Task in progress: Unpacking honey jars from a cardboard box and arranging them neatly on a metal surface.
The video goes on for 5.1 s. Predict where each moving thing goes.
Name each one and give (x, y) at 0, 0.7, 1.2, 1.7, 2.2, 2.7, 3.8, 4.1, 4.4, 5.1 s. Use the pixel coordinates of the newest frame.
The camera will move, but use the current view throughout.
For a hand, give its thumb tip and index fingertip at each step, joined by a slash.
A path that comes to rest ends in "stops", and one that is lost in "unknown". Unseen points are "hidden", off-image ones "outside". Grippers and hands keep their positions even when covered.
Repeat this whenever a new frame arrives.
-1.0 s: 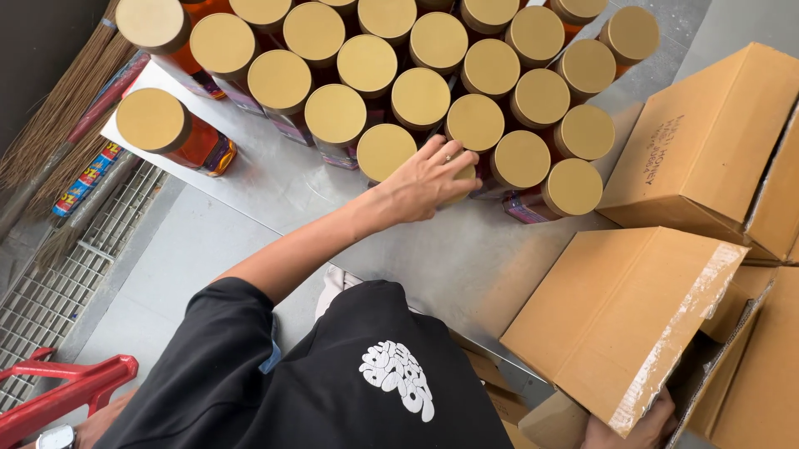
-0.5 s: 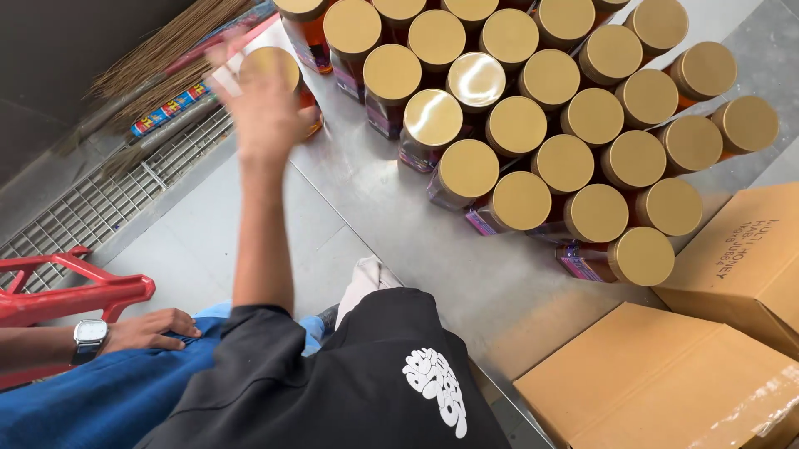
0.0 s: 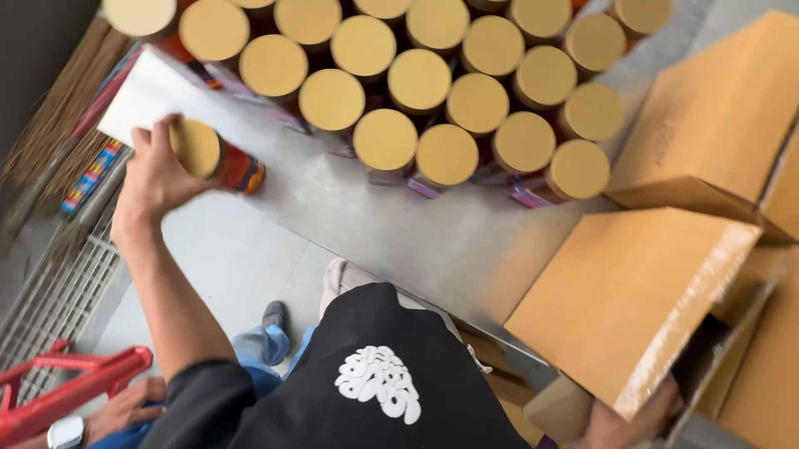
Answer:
honey jar with gold lid: (215, 157) (507, 231) (541, 197) (542, 183) (542, 183) (542, 183) (522, 193) (607, 223) outside (717, 340)
open cardboard box with dividers: hidden (665, 325) (690, 347) (686, 325) (675, 320) (662, 303) (651, 302) (649, 297) (645, 262) (661, 308)
left hand: (225, 185)/(174, 115) (508, 254)/(496, 196) (546, 225)/(546, 176) (578, 340)/(602, 328) (538, 314)/(570, 290) (532, 315)/(566, 291) (536, 316)/(562, 284) (535, 316)/(560, 281) (530, 313)/(544, 284) (536, 306)/(575, 308)

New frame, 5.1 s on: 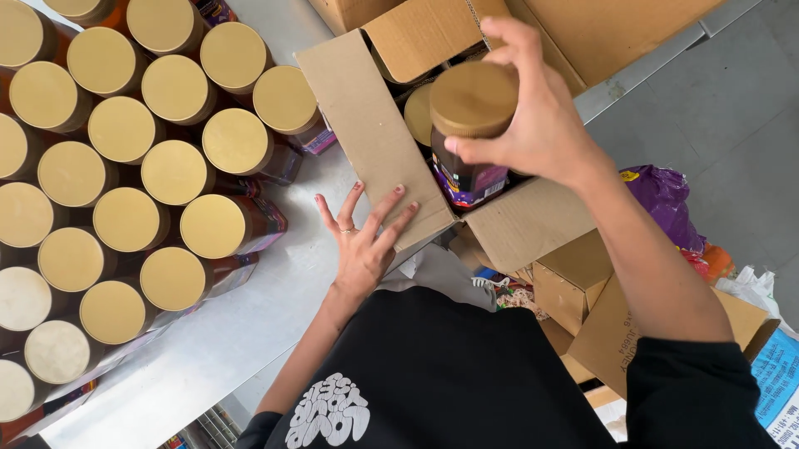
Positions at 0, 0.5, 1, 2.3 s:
honey jar with gold lid: (472, 127) (470, 167) (481, 177) hidden
open cardboard box with dividers: (449, 131) (462, 119) (462, 129) (430, 113)
left hand: (401, 232)/(414, 205) (402, 225)/(423, 204) (405, 235)/(401, 200) (440, 190)/(408, 120)
right hand: (455, 148)/(500, 33) (467, 204)/(466, 147) (505, 190)/(519, 162) (516, 189)/(514, 135)

